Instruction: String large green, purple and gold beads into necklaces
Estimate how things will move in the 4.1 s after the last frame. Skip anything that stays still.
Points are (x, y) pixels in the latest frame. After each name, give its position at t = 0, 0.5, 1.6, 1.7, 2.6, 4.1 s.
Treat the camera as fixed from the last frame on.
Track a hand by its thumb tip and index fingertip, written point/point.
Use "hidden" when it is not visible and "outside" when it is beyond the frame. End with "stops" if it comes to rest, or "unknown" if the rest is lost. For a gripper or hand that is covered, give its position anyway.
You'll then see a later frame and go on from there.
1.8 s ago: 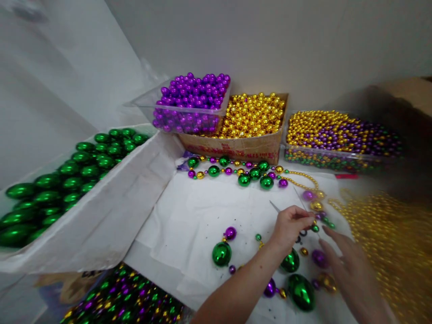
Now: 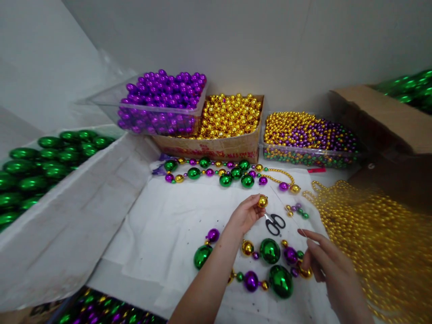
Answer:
long beading needle: (283, 219) (279, 225) (285, 220) (287, 218) (300, 208) (272, 217)
medium gold bead: (263, 202) (255, 195) (276, 204) (277, 203) (302, 247) hidden
large green bead: (247, 181) (247, 181) (247, 181) (247, 181) (247, 179) (256, 190)
left hand: (260, 197)/(263, 197) (252, 194)/(256, 192) (271, 204)/(275, 197) (273, 201)/(277, 198) (251, 180)/(247, 175) (249, 186)/(251, 188)
right hand: (309, 240)/(298, 232) (303, 250)/(293, 245) (291, 231)/(289, 230) (288, 225)/(289, 225) (310, 222)/(304, 221) (294, 249)/(284, 243)

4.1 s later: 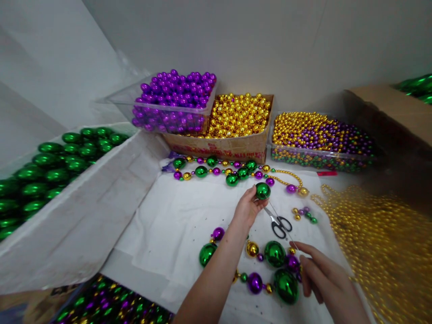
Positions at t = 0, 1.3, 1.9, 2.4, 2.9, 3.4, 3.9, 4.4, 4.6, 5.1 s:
long beading needle: (279, 219) hidden (315, 205) (341, 150) (319, 210) (350, 196) (388, 178) (392, 183) (396, 180) (329, 202)
small green bead: hidden hidden hidden (317, 231) (317, 241) (318, 251) (324, 234) (318, 232) (316, 235) (313, 236)
medium gold bead: hidden hidden (309, 237) (327, 227) (323, 242) (328, 249) (338, 239) (333, 238) (333, 240) (324, 245)
large green bead: (263, 191) (271, 197) (308, 191) (349, 177) (289, 181) (257, 192) stops
left hand: (256, 186)/(258, 188) (267, 198)/(265, 185) (309, 193)/(304, 178) (352, 181)/(347, 164) (289, 180)/(285, 173) (288, 221)/(288, 209) (318, 232)/(315, 229) (298, 214)/(310, 222) (297, 213)/(308, 222) (305, 214)/(311, 221)

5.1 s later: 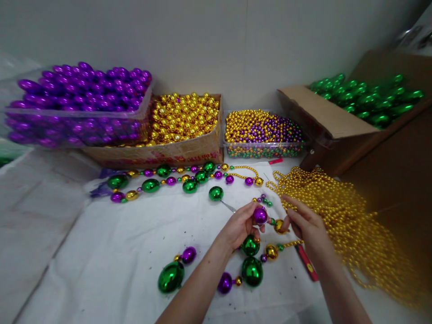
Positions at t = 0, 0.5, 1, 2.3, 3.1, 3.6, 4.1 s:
long beading needle: (274, 189) (260, 209) (255, 205) (318, 170) hidden hidden (283, 167)
partly strung bead necklace: (252, 269) (252, 270) (253, 270) (253, 271) (253, 282) stops
small green bead: (271, 221) hidden hidden (295, 234) (271, 241) stops
medium gold bead: (279, 226) (271, 231) (269, 228) (301, 230) (273, 240) stops
left hand: (257, 205)/(263, 210) (254, 202)/(259, 211) (259, 208)/(261, 207) (274, 246)/(269, 214) (234, 247)/(248, 237) (251, 246)/(249, 239) (262, 243)/(262, 232)
right hand: (288, 209)/(283, 200) (265, 217)/(267, 223) (266, 215)/(267, 221) (347, 197)/(337, 188) unknown

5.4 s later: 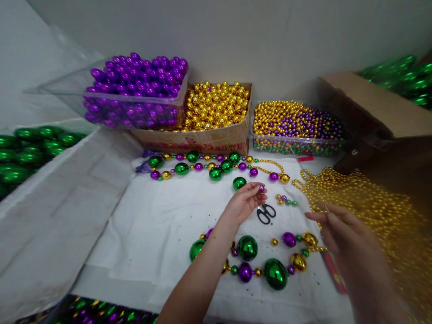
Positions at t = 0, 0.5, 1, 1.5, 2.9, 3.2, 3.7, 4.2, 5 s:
long beading needle: (314, 196) (279, 215) (278, 216) (295, 193) (291, 190) (291, 192) (269, 199) (288, 161) (308, 144)
partly strung bead necklace: (275, 272) (275, 272) (275, 272) (275, 272) (272, 278) (271, 280) (271, 280) (272, 286) (268, 281)
small green bead: (299, 238) (299, 238) (299, 238) (299, 238) (285, 231) hidden hidden hidden (291, 228)
medium gold bead: (309, 239) (309, 239) (309, 239) (309, 239) (283, 223) (295, 260) (295, 260) (298, 236) (292, 232)
large green bead: (239, 184) (239, 184) (239, 184) (239, 184) (239, 184) (241, 188) (238, 185) (241, 187) (249, 191)
small purple bead: (262, 189) (252, 191) (252, 191) (283, 183) (286, 219) (287, 232) (288, 257) (305, 230) (303, 224)
left hand: (261, 189)/(262, 186) (250, 191)/(252, 188) (251, 192)/(251, 189) (285, 185)/(281, 180) (263, 193)/(265, 182) (243, 196)/(247, 181) (229, 178)/(244, 183) (233, 183)/(240, 181) (243, 189)/(249, 185)
right hand: (331, 214)/(320, 208) (306, 239)/(296, 231) (304, 242)/(295, 236) (310, 209)/(304, 206) (306, 204)/(298, 206) (310, 216)/(298, 206) (293, 230)/(285, 217) (323, 196)/(313, 185) (332, 179)/(324, 170)

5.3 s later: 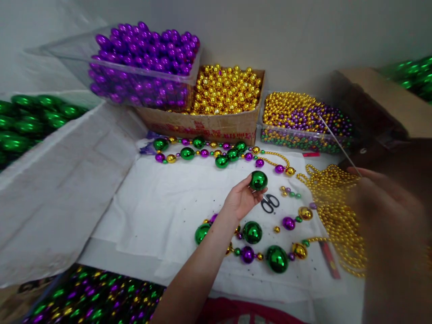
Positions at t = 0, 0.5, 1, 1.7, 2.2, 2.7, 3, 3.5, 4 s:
long beading needle: (337, 142) (315, 164) (271, 198) (270, 194) (263, 183) (257, 184) (265, 179) (279, 168) (400, 138)
partly strung bead necklace: (277, 257) (276, 256) (277, 258) (277, 258) (277, 258) (277, 258) (262, 250) (275, 257) (286, 256)
medium gold bead: (306, 213) (310, 218) hidden hidden hidden hidden (262, 216) (278, 215) (305, 214)
large green bead: (259, 181) (260, 179) (248, 174) (246, 173) (248, 173) (253, 174) (270, 185) (277, 207) (325, 199)
small purple bead: (313, 206) (319, 217) (281, 224) stops
left hand: (252, 177)/(259, 177) (254, 178)/(260, 177) (242, 173)/(246, 172) (239, 172)/(244, 171) (243, 172)/(246, 172) (251, 175)/(250, 173) (262, 173)/(265, 174) (287, 168)/(290, 169) (284, 232)/(283, 206)
right hand: (362, 179)/(350, 171) (337, 196)/(329, 188) (297, 222)/(285, 212) (290, 216)/(277, 208) (275, 193)/(268, 196) (269, 189)/(264, 191) (277, 198)/(275, 196) (283, 192)/(279, 196) (357, 177)/(349, 177)

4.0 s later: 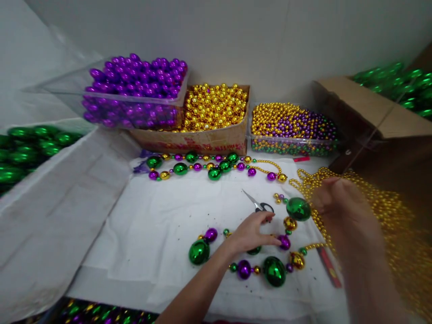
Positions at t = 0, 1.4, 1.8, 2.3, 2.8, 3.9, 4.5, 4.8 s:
long beading needle: (365, 144) (304, 199) (304, 206) (270, 213) (271, 215) (285, 195) (293, 197) (275, 198)
medium gold bead: (290, 223) (267, 228) stops
large green bead: (298, 209) (291, 238) stops
small gold bead: hidden (279, 198) (278, 198) (253, 187) (251, 189) (279, 190) hidden hidden
medium purple bead: (252, 172) (252, 172) (252, 172) (252, 172) (252, 172) (252, 172) (254, 172) (254, 184)
left hand: (279, 242)/(276, 215) (268, 201)/(270, 206) (279, 202)/(280, 200) (251, 189)/(254, 187) (250, 190)/(252, 186) (275, 187)/(281, 187) (263, 173)/(260, 170) (252, 179)/(254, 176)
right hand: (335, 182)/(328, 183) (312, 214)/(307, 213) (313, 220)/(307, 219) (285, 233)/(277, 230) (284, 234)/(276, 233) (292, 203)/(286, 205) (306, 214)/(297, 207) (288, 221)/(280, 216)

